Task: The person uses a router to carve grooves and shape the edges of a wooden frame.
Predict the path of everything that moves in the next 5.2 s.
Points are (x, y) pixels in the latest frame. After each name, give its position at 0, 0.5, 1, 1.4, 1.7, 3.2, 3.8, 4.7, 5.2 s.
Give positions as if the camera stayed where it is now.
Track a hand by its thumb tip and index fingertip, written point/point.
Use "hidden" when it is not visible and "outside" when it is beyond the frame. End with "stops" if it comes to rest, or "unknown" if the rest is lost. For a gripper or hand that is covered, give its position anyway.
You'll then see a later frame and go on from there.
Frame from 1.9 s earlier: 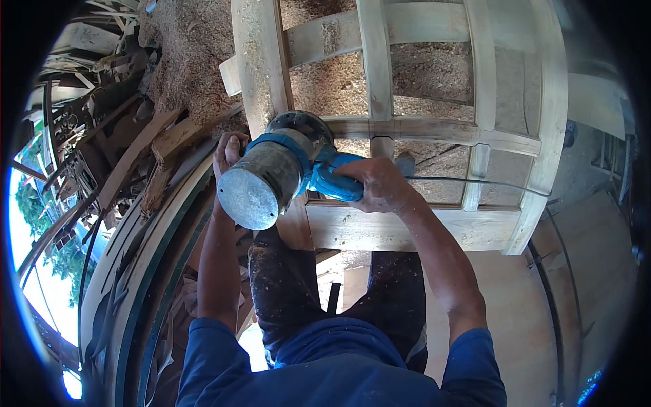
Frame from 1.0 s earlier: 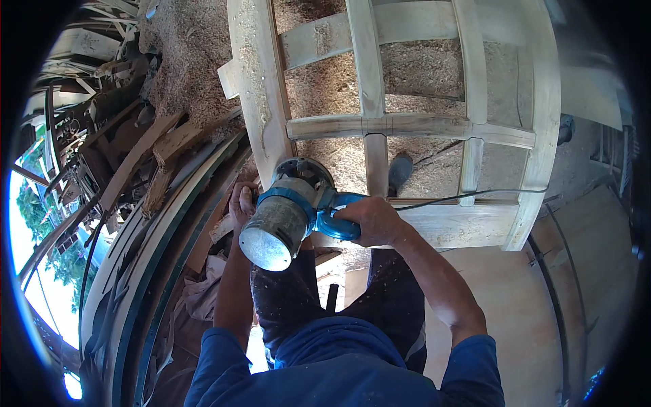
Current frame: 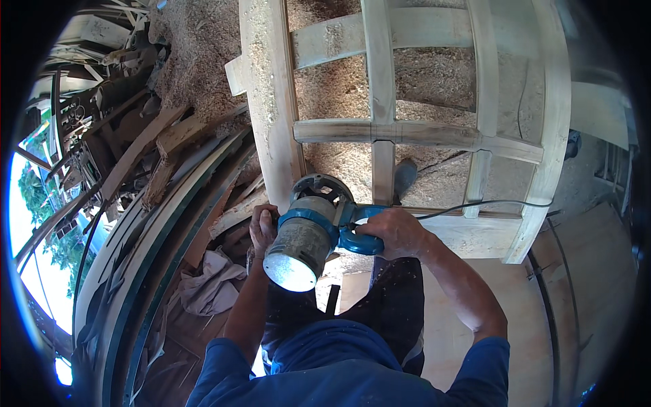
blue and silver electric router: (309, 228) (331, 230) (353, 230) (361, 226) (362, 221) (354, 235) (327, 233) (302, 230) (341, 234)
left hand: (264, 210)/(274, 209) (283, 209)/(293, 208) (307, 208)/(315, 207) (313, 205)/(321, 205) (313, 197)/(321, 198) (307, 220)/(315, 218) (279, 222)/(287, 218) (260, 220)/(270, 217) (295, 217)/(303, 216)
right hand: (374, 245)/(363, 236) (393, 253)/(384, 239) (414, 253)/(406, 241) (424, 251)/(413, 235) (422, 246)/(414, 232) (416, 251)/(406, 239) (387, 244)/(378, 235) (366, 240)/(351, 233) (404, 249)/(395, 242)

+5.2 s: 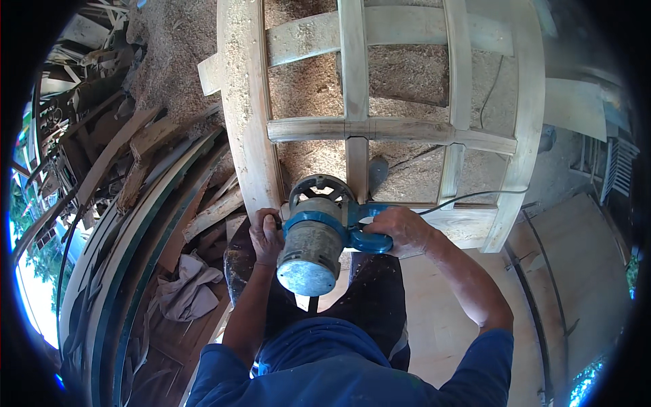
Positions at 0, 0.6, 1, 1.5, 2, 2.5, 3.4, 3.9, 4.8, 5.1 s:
blue and silver electric router: (315, 230) (343, 227) (344, 214) (355, 178) (361, 151) (347, 154) (371, 153) (372, 163) (368, 184) (370, 196)
left hand: (268, 215)/(277, 214) (295, 202)/(300, 204) (296, 187)/(302, 190) (305, 152)/(304, 153) (309, 127)/(308, 126) (292, 128)/(294, 132) (327, 113)/(324, 114) (333, 122)/(329, 122) (343, 152)/(333, 147) (345, 163)/(334, 157)
right hand: (379, 243)/(369, 236) (399, 251)/(389, 236) (405, 242)/(394, 224) (413, 209)/(404, 193) (423, 188)/(412, 164) (413, 185)/(402, 169) (411, 200)/(412, 181) (408, 207)/(407, 189) (398, 230)/(397, 215) (391, 236)/(391, 220)

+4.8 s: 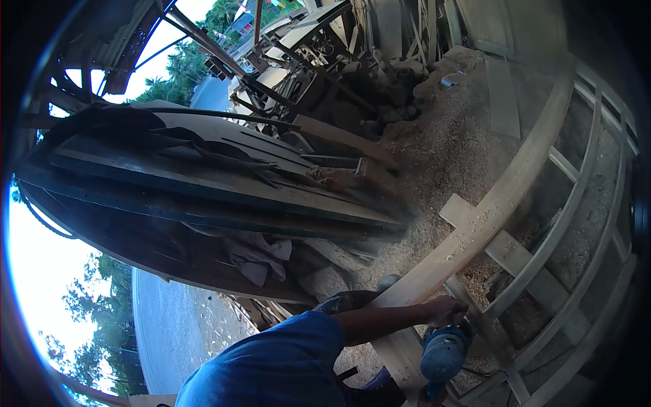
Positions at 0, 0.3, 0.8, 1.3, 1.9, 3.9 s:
blue and silver electric router: (446, 348) (438, 355) (427, 363) (426, 368) (458, 344) (434, 291)
left hand: (458, 321)/(457, 314) (453, 327)/(451, 318) (444, 335)/(441, 327) (441, 341)/(442, 333) (475, 309)/(473, 302) (442, 250)/(436, 255)
right hand: (423, 386)/(432, 379) (415, 386)/(425, 378) (408, 386)/(422, 378) (408, 393)/(426, 384) (431, 382)/(445, 371) (431, 340)/(440, 327)

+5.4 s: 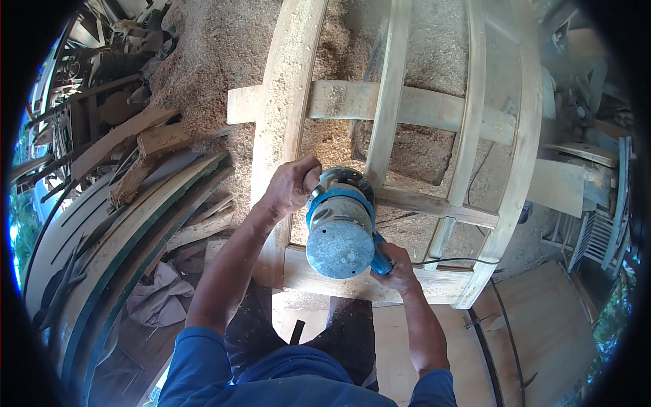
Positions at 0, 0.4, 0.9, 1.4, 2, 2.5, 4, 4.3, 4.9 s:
blue and silver electric router: (341, 220) (354, 222) (344, 217) (342, 219) (324, 238) (304, 160) (287, 180) (286, 181) (300, 180)
left hand: (323, 168)/(316, 173) (341, 170)/(333, 174) (329, 165)/(322, 173) (323, 170)/(318, 178) (298, 185)/(301, 191) (281, 106)/(281, 117) (252, 140)/(257, 148) (250, 142)/(255, 150) (266, 135)/(272, 143)
right hand: (371, 267)/(374, 256) (378, 271)/(382, 256) (372, 266)/(377, 251) (370, 266)/(374, 251) (358, 283)/(361, 264) (347, 217)/(348, 194) (344, 222)/(336, 202) (345, 223)/(336, 201) (353, 228)/(347, 207)

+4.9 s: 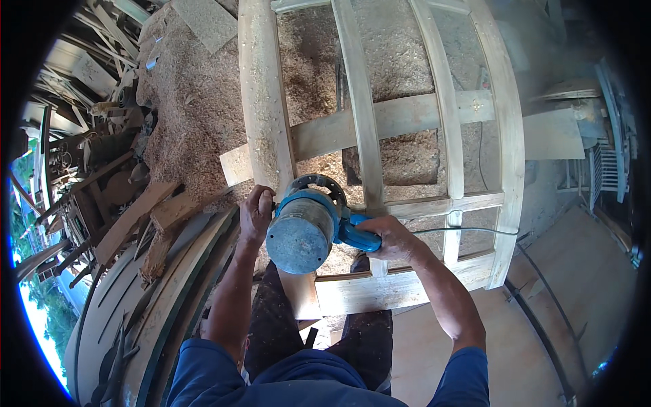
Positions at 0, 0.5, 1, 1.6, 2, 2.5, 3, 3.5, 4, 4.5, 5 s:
blue and silver electric router: (307, 222) (326, 222) (320, 226) (302, 228) (295, 230) (293, 230) (307, 227) (328, 222) (352, 218) (353, 206) (358, 215)
left hand: (266, 191)/(273, 195) (285, 190)/(291, 195) (278, 198)/(285, 203) (260, 205)/(268, 209) (254, 206)/(261, 210) (253, 207)/(260, 212) (267, 198)/(274, 202) (290, 182)/(295, 189) (315, 176)/(319, 184) (319, 162)/(322, 170) (326, 171)/(327, 179)
right hand: (367, 249)/(356, 233) (385, 249)/(375, 234) (380, 249)/(368, 235) (365, 249)/(350, 232) (357, 249)/(344, 233) (354, 245)/(343, 233) (368, 253)/(356, 238) (380, 255)/(373, 238) (394, 256)/(394, 238) (399, 247)/(400, 231) (401, 255)/(399, 239)

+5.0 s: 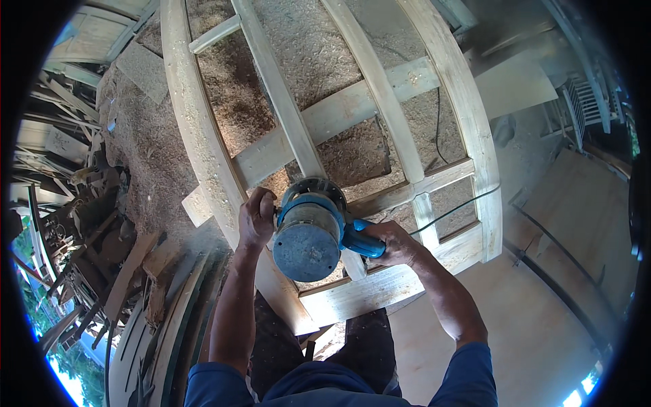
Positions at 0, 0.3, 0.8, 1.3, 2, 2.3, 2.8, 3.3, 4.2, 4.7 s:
blue and silver electric router: (310, 227) (313, 229) (315, 233) (317, 234) (307, 238) (301, 241) (287, 246) (279, 251) (304, 218) (287, 178)
left hand: (267, 193)/(273, 200) (270, 195)/(276, 202) (271, 202)/(277, 206) (272, 205)/(279, 210) (260, 215)/(268, 220) (254, 220)/(262, 223) (241, 229)/(250, 232) (235, 231)/(244, 234) (258, 189)/(265, 194) (243, 146)/(251, 154)
right hand: (367, 256)/(360, 240) (369, 258)/(362, 243) (373, 259)/(365, 244) (375, 259)/(368, 243) (368, 253)/(359, 241) (362, 254)/(352, 242) (350, 255)/(336, 243) (341, 260)/(328, 249) (363, 242)/(355, 228) (351, 209)/(342, 193)

